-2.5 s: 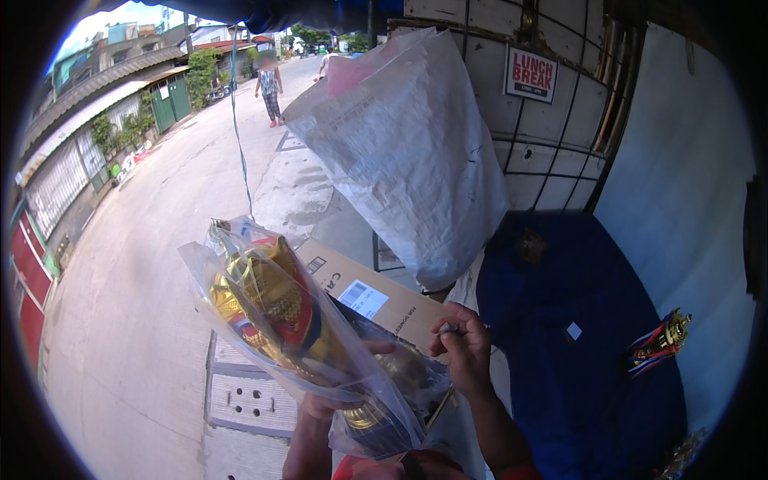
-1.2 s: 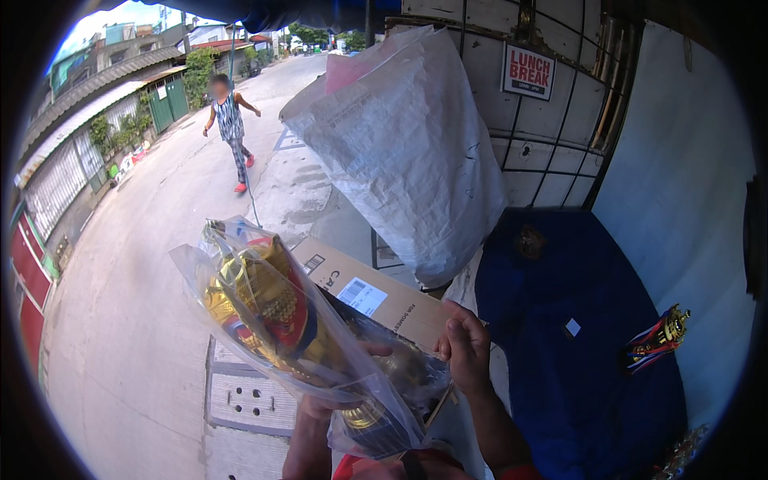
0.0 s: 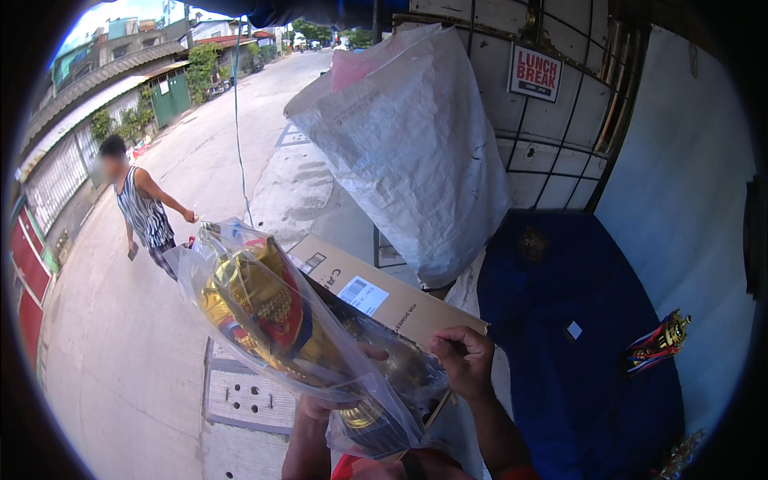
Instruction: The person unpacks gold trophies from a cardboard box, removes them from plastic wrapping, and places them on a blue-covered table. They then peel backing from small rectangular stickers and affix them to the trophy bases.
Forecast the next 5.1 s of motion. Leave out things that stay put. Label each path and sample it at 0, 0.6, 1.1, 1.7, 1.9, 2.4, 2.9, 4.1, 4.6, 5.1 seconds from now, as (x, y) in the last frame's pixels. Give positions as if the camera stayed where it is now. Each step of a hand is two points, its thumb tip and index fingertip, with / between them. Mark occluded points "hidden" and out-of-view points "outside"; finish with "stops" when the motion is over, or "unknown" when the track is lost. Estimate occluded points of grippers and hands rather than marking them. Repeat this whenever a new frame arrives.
large gold trophy with ribbons: (294, 332) (293, 332) (278, 341) (261, 363) (262, 351) (302, 311) (364, 330) (705, 364) (695, 373) (700, 374)
clear plastic bag: (288, 330) (287, 329) (271, 333) (254, 357) (255, 345) (299, 309) (348, 326) (694, 365) (688, 373) (690, 375)
small scrap of clear tape: (444, 343) (447, 341) (428, 201) hidden hidden hidden hidden hidden hidden hidden
left hand: (350, 403)/(370, 348) (350, 401)/(368, 351) (338, 404)/(344, 352) (325, 398)/(317, 369) (334, 395)/(322, 364) (375, 379)/(364, 343) (404, 391)/(383, 347) (568, 406)/(546, 373) (592, 397)/(573, 366) (616, 389)/(604, 368)
right hand: (432, 343)/(435, 338) (440, 337)/(434, 335) (422, 211)/(439, 207) (411, 36)/(411, 35) (361, 30)/(383, 44) (299, 313)/(291, 256) (330, 303)/(337, 264) (730, 325)/(728, 329) (722, 342)/(721, 346) (727, 344)/(726, 348)

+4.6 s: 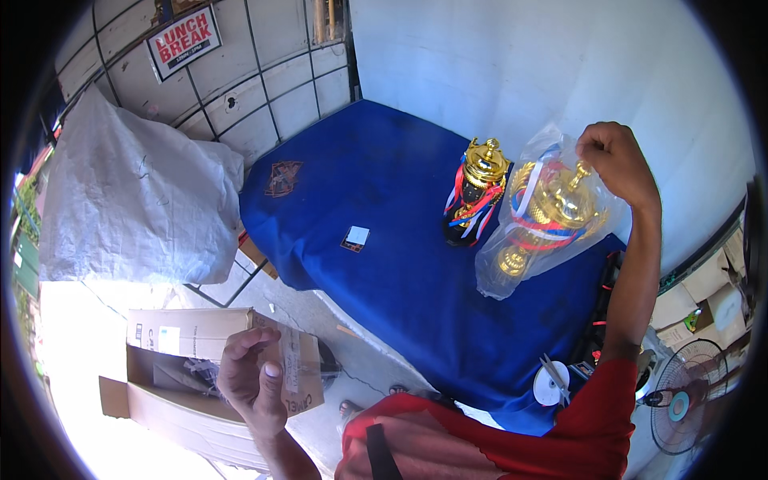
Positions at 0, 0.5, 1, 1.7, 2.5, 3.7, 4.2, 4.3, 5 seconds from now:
large gold trophy with ribbons: (546, 216) (550, 218) (550, 277) (561, 287) (500, 318) (552, 270) (564, 251) (564, 251) (573, 296)
clear plastic bag: (546, 210) (547, 213) (556, 269) (561, 288) (509, 305) (553, 261) (626, 185) (627, 189) (632, 214)
left hand: (276, 366)/(256, 330) (321, 337)/(306, 308) (452, 308)/(460, 303) (441, 332)/(449, 315) (428, 323)/(421, 303) (421, 304)/(427, 293) (419, 289)/(423, 277) (443, 284)/(444, 268) (528, 338)/(519, 281)
right hand: (586, 145)/(588, 151) (596, 144)/(598, 150) (643, 188)/(631, 178) (692, 223)/(684, 198) (565, 248)/(550, 242) (596, 190)/(621, 212) (685, 96)/(680, 98) unknown

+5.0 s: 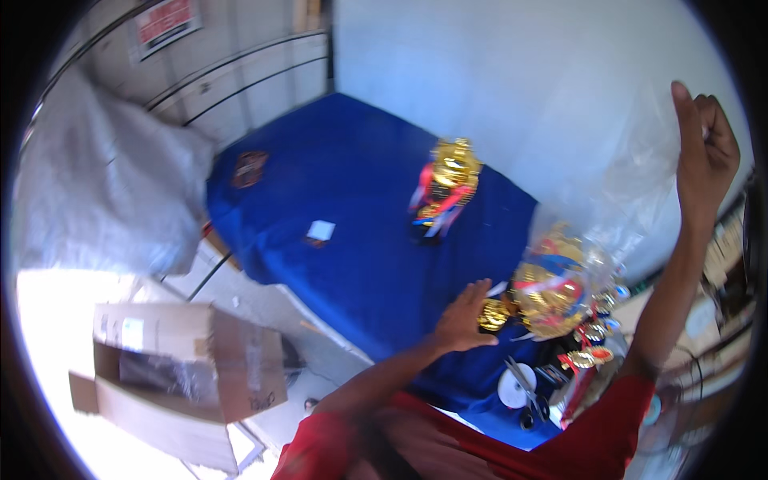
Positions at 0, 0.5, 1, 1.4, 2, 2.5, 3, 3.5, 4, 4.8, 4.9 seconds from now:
clear plastic bag: (606, 222) (628, 244) (591, 264) (580, 260) (587, 247) (568, 273) (556, 276) (547, 272) (547, 271) (552, 269) (562, 265)
left hand: (493, 339)/(485, 282) (485, 341)/(483, 295) (488, 340)/(481, 299) (488, 339)/(482, 302) (507, 329)/(503, 301) (517, 326)/(509, 297) (501, 292)/(510, 283) (475, 270)/(485, 262) (472, 290)/(482, 256) (494, 296)/(503, 274) (494, 294)/(503, 273)

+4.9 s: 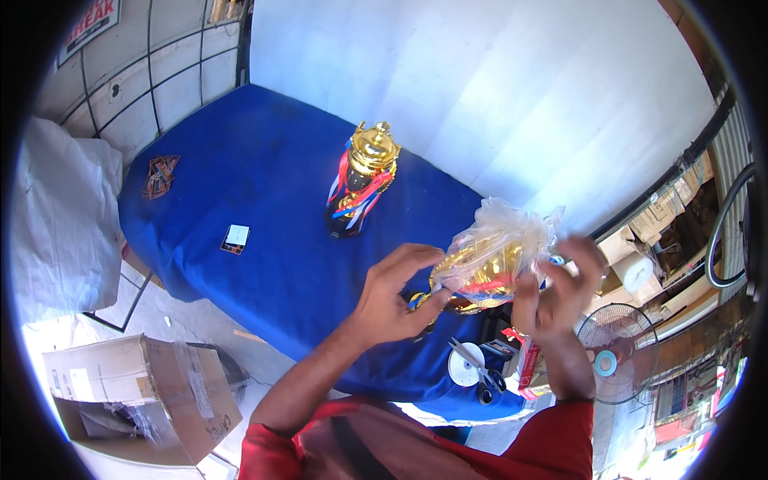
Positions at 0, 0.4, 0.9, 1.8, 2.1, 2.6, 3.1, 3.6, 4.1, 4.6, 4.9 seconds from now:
clear plastic bag: (498, 246) (506, 246) (502, 249) (466, 203) (461, 205) (458, 205) (454, 209) (453, 210) (452, 204) (457, 204) (482, 223)
left hand: (429, 283)/(436, 260) (447, 274)/(455, 259) (440, 288)/(453, 277) (484, 297)/(488, 291) (486, 285)/(492, 277) (495, 276)/(500, 269) (499, 279)/(506, 274) (500, 273)/(505, 271) (501, 275)/(505, 272) (496, 270)/(497, 265) (470, 281)/(474, 278)
right hand: (527, 277)/(537, 268) (435, 321)/(451, 285) (428, 310)/(445, 297) (464, 311)/(474, 306) (454, 306)/(469, 308) (464, 301)/(475, 301) (465, 309)/(471, 307) (458, 312)/(467, 312) (447, 304)/(469, 293) (434, 317)/(437, 313) (503, 314)/(520, 317)

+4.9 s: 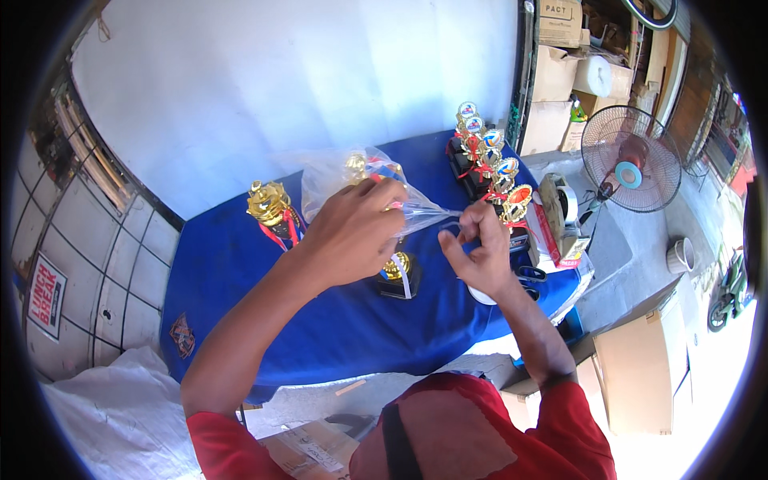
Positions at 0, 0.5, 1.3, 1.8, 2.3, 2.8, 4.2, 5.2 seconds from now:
clear plastic bag: (360, 186) (354, 194) (380, 112) (48, 270) outside outside outside outside
strip of clear tape: (454, 215) (483, 145) (421, 18) (288, 268) (238, 479) outside outside hidden
left hand: (388, 236)/(383, 233) (322, 258)/(313, 265) (357, 136)/(302, 103) (55, 298)/(53, 284) outside outside outside outside
right hand: (452, 232)/(464, 223) (499, 149)/(491, 140) (415, 38)/(411, 45) (549, 133)/(544, 115) outside outside outside unknown

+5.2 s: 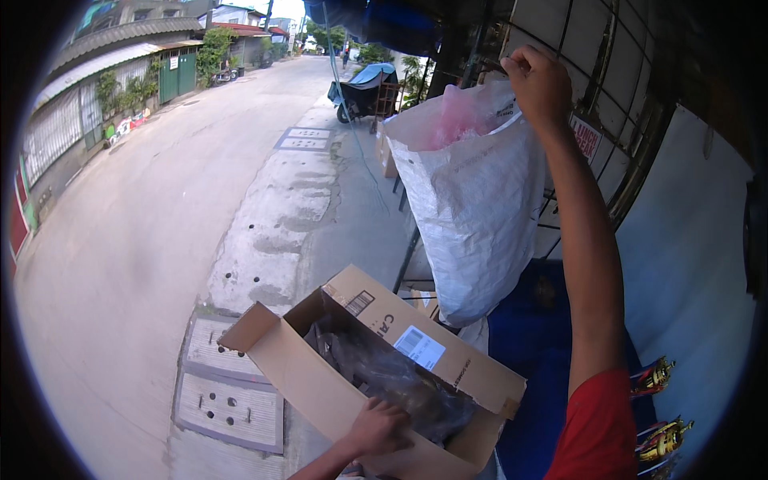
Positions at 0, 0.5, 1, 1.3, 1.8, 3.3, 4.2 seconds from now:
plastic-wrapped gold trophy with black base: hidden hidden hidden hidden hidden (540, 356) (456, 384)
left hand: (408, 444)/(407, 421) (410, 446)/(408, 422) (431, 441)/(426, 423) (435, 441)/(431, 425) (429, 434)/(436, 420) (438, 387)/(424, 309) (479, 439)/(426, 178)
right hand: (513, 68)/(515, 65) (516, 85)/(510, 75) (373, 375)/(373, 367) (365, 344)/(367, 335) (378, 353)/(378, 351) (596, 323)/(590, 305) (540, 440)/(605, 351)

